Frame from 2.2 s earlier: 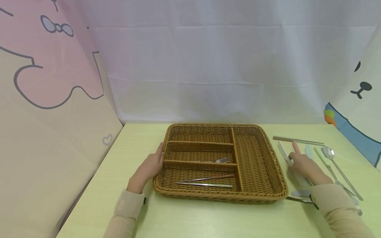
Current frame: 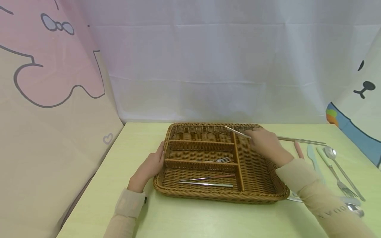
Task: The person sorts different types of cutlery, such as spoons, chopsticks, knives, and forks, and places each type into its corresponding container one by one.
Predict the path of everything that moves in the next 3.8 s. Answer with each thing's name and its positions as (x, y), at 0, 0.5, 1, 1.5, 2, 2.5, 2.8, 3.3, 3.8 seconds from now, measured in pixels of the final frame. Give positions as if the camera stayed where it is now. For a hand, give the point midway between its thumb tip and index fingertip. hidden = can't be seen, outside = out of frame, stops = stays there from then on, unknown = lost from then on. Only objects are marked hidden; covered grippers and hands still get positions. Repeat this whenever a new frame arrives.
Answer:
white knife: (246, 136) (230, 136) (220, 137) (213, 139) (210, 138) (208, 140) (209, 142) hidden hidden
right hand: (247, 137) (231, 137) (222, 137) (218, 143) (215, 145) (214, 143) (214, 143) (215, 142) (219, 138)

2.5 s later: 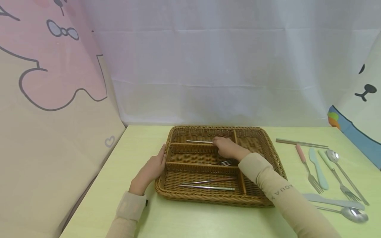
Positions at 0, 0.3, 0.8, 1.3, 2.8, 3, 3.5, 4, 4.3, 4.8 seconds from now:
pink-handled fork: (308, 169) (308, 169) (308, 169) (308, 169) hidden hidden hidden hidden (300, 147) (298, 149)
right hand: (215, 146) (216, 146) (216, 145) (220, 141) (266, 135) (274, 136) (290, 144) (300, 151) stops

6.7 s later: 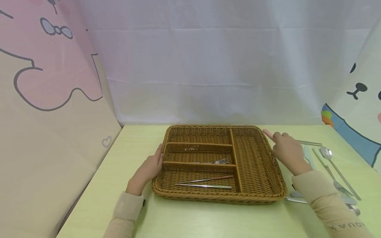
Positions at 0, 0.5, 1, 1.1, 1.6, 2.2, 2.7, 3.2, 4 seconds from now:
pink-handled fork: (271, 137) (261, 139) (249, 144) (246, 147) (233, 151) (217, 157) (213, 160) stops
pale blue-handled fork: (208, 163) (208, 163) (208, 163) (208, 163) (208, 163) (208, 163) (208, 163) (208, 163) (198, 162)
right hand: (276, 144) (258, 140) (240, 144) (237, 145) (221, 149) (207, 159) (204, 163) stops

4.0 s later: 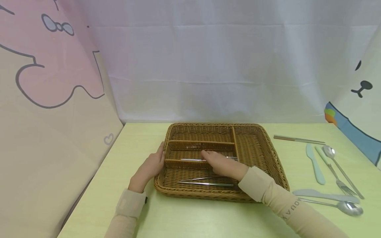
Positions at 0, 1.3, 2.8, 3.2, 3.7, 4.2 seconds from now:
pink-handled fork: (217, 159) hidden (209, 161) stops
right hand: (206, 163) (208, 164) (241, 148) (259, 142) (281, 145) (298, 154)

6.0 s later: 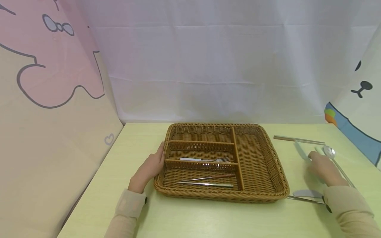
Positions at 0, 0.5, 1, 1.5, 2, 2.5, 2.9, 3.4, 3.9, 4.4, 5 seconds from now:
mint green knife: (307, 159) (303, 153) (297, 143) (278, 137) (261, 135) (249, 134) (238, 134) (225, 138) (215, 140) (213, 140) hidden
right hand: (311, 162) (306, 156) (298, 145) (282, 140) (265, 138) (254, 136) (243, 135) (231, 139) (222, 142) (218, 143) (216, 144)

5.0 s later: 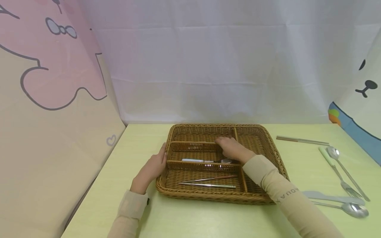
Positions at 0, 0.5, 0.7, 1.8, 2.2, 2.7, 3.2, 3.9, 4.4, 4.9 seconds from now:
green-handled fork: (338, 175) (338, 175) (338, 175) (338, 175) (338, 175) (338, 175) (331, 164) (323, 153) (322, 155) (321, 159)
right hand: (218, 145) (221, 144) (223, 142) (252, 135) (267, 136) (290, 142) (309, 153) (327, 159) stops

